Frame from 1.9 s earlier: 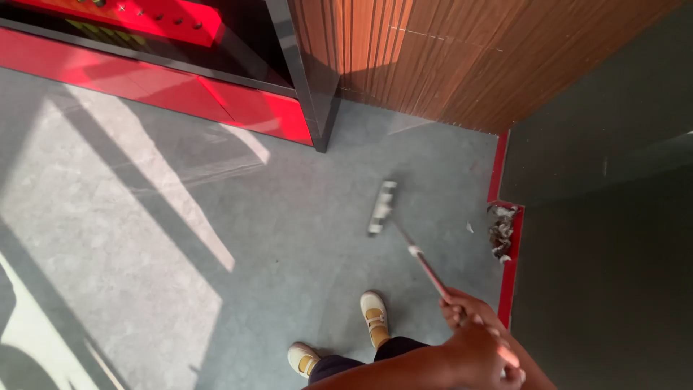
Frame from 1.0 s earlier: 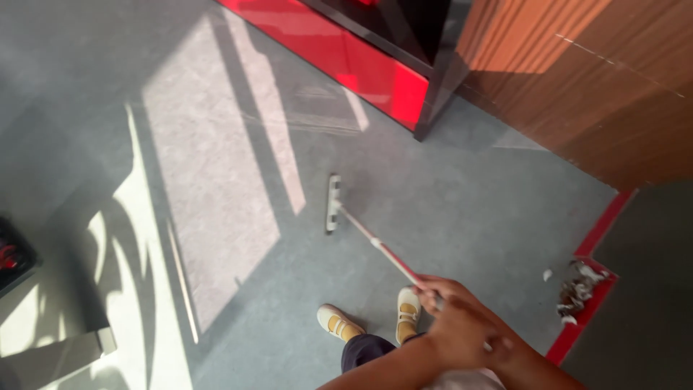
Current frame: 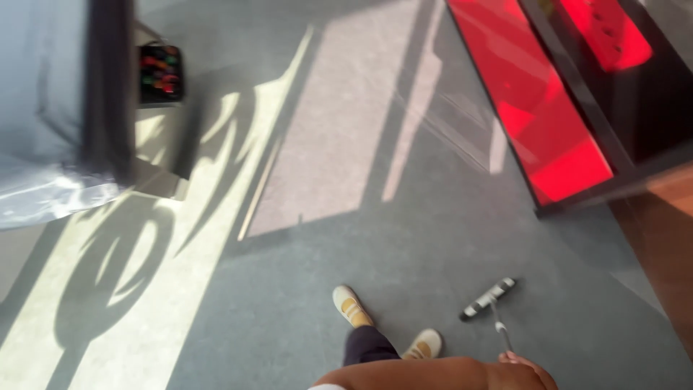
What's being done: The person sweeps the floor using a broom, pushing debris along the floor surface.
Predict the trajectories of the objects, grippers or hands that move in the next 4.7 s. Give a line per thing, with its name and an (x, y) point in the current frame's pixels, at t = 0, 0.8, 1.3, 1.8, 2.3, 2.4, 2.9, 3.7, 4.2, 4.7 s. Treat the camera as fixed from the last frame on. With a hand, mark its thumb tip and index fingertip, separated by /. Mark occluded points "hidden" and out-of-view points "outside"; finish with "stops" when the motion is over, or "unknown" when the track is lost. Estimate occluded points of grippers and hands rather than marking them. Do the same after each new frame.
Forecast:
long-handled broom with white and black head: (500, 326) (372, 232) (371, 179) (388, 180) (322, 110) (335, 113) (307, 119) (292, 88) (303, 58) (297, 42)
left hand: outside (447, 276)/(443, 279) (448, 230)/(439, 228) (415, 199)/(408, 204) (374, 178)/(369, 181) (371, 170)/(361, 178) (342, 161)/(344, 164) (313, 124)/(319, 130) (318, 92)/(326, 93) (321, 75)/(326, 80)
right hand: (506, 349)/(495, 328) (407, 260)/(395, 248) (420, 223)/(409, 210) (401, 199)/(389, 191) (350, 158)/(338, 131) (350, 152)/(345, 136) (319, 130)/(311, 129) (304, 108)/(299, 108) (318, 87)/(311, 96) (302, 53)/(297, 60)

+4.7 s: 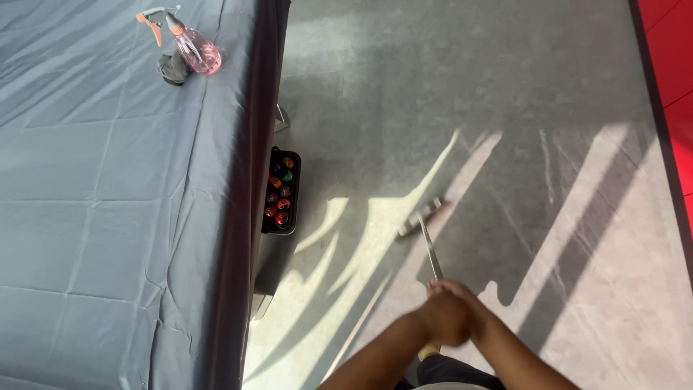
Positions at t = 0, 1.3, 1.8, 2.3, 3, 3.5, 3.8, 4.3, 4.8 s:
long-handled broom with white and black head: (429, 246) (376, 157) (333, 224) (363, 117) (362, 85) (384, 109) (425, 76) (406, 90) (388, 104)
left hand: (459, 336)/(462, 336) (407, 240)/(404, 241) (402, 194)/(392, 199) (413, 126)/(405, 129) (390, 106)/(386, 111) (442, 114)/(435, 122) (452, 125)/(445, 134) (473, 122)/(460, 128) (376, 114)/(372, 119)
right hand: (435, 281)/(424, 287) (390, 204)/(385, 209) (367, 216)/(361, 227) (378, 151)/(380, 154) (366, 124)/(368, 124) (396, 132)/(400, 137) (423, 121)/(424, 125) (466, 160)/(463, 167) (376, 129)/(379, 133)

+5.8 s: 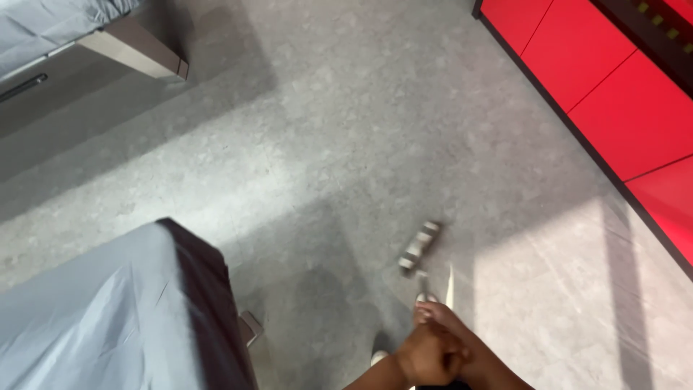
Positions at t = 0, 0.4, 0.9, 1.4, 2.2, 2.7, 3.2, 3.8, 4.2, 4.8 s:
long-handled broom with white and black head: (422, 275) (434, 234) (458, 255) (447, 187) (382, 132) (463, 125) (372, 80) (440, 47) (375, 28) (428, 48)
left hand: (454, 357)/(453, 361) (510, 342)/(502, 342) (499, 303)/(486, 313) (511, 257)/(503, 255) (442, 168)/(444, 170) (478, 141)/(485, 142) (438, 101)/(438, 100) (480, 81)/(475, 88) (436, 63)/(437, 65) (450, 43)/(453, 48)
right hand: (416, 303)/(415, 306) (446, 276)/(452, 282) (469, 295)/(459, 281) (480, 225)/(465, 224) (420, 166)/(405, 175) (466, 152)/(455, 158) (409, 105)/(398, 115) (456, 54)/(443, 63) (400, 19)/(389, 32) (439, 79)/(430, 80)

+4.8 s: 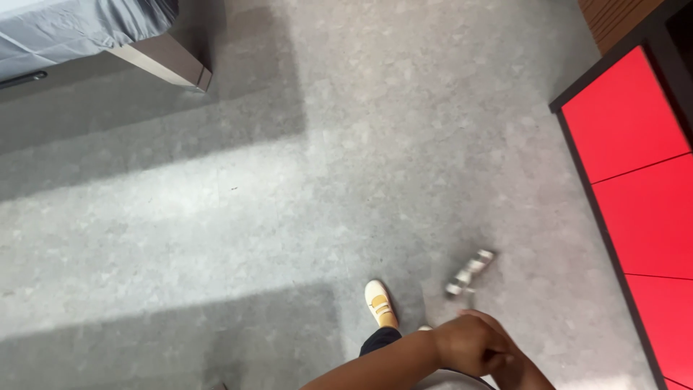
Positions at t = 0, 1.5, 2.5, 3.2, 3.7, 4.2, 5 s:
long-handled broom with white and black head: (470, 291) (375, 196) (368, 134) (386, 149) (379, 159) (393, 166) (472, 99)
left hand: (506, 362)/(506, 361) (449, 238)/(453, 230) (449, 157)/(449, 157) (432, 187)/(431, 190) (459, 214)/(467, 211) (437, 216)/(436, 216) (509, 138)/(511, 139)
right hand: (473, 340)/(461, 315) (460, 245)/(446, 239) (449, 152)/(436, 153) (402, 164)/(394, 164) (426, 196)/(414, 181) (410, 179)/(396, 176) (483, 123)/(470, 124)

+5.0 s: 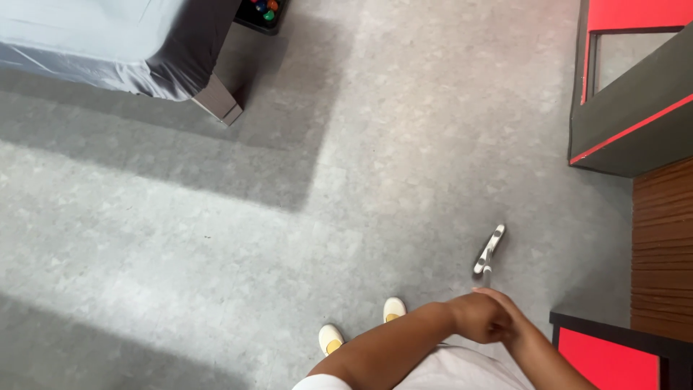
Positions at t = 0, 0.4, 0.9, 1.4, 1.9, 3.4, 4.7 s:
long-handled broom with white and black head: (487, 270) (374, 229) (467, 232) (336, 206) (436, 216) (391, 207) (404, 166)
left hand: (507, 340)/(509, 339) (450, 294)/(447, 293) (509, 319)/(509, 313) (386, 266)/(382, 269) (462, 288)/(460, 288) (466, 250)/(456, 258) (501, 193)/(493, 194)
right hand: (482, 323)/(468, 308) (413, 261)/(403, 266) (486, 285)/(474, 258) (347, 243)/(337, 218) (442, 268)/(432, 240) (425, 238)/(409, 222) (461, 192)/(448, 192)

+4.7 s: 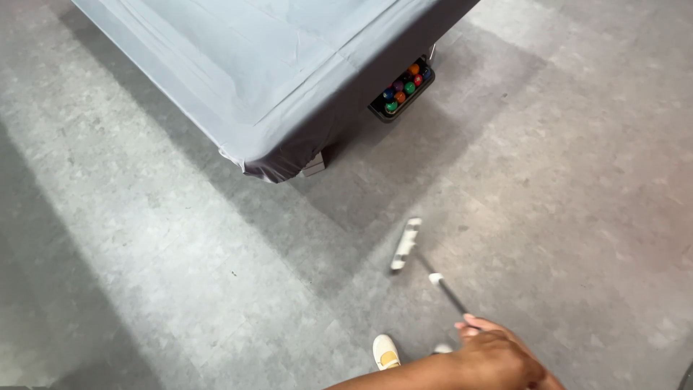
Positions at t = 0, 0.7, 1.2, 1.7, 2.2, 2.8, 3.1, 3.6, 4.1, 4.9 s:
long-handled broom with white and black head: (435, 278) (356, 277) (473, 219) (398, 213) (437, 174) (349, 169) (389, 122) (319, 164) (394, 132) (353, 130)
left hand: (530, 386)/(519, 376) (459, 330)/(456, 333) (551, 280)/(537, 283) (494, 244)/(487, 253) (490, 204)/(471, 219) (433, 185)/(424, 195) (430, 155)/(421, 171) (402, 164)/(391, 177) (422, 143)/(416, 158) (408, 143)/(396, 157)
right hand: (482, 336)/(468, 325) (417, 315)/(402, 312) (501, 256)/(487, 255) (447, 245)/(441, 247) (444, 201)/(449, 203) (373, 185)/(378, 189) (393, 155)/(397, 156) (345, 188)/(350, 191) (391, 162)/(397, 164) (366, 161)/(372, 162)

